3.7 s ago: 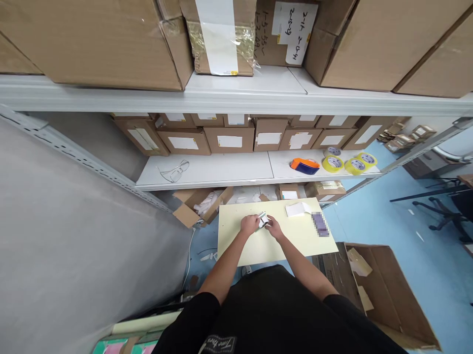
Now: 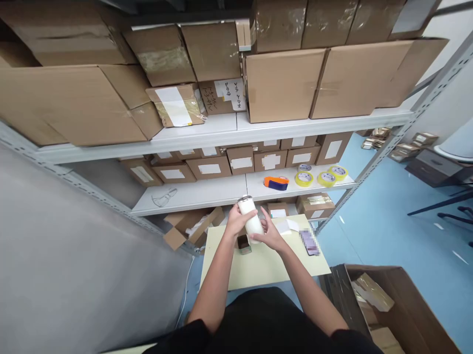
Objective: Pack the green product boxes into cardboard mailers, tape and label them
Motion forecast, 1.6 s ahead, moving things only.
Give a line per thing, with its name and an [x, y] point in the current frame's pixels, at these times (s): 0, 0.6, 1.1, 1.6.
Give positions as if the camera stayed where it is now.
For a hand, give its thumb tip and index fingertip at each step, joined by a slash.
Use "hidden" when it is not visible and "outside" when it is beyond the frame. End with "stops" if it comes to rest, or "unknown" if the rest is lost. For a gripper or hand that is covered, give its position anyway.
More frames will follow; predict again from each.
white tumbler with lid: [251, 218] [255, 220] [247, 222] [237, 230]
left hand: [256, 211]/[248, 201] [255, 209]/[241, 192] [247, 209]/[241, 198] [236, 223]/[229, 212]
right hand: [251, 236]/[260, 208] [255, 238]/[266, 208] [247, 241]/[256, 212] [248, 245]/[250, 233]

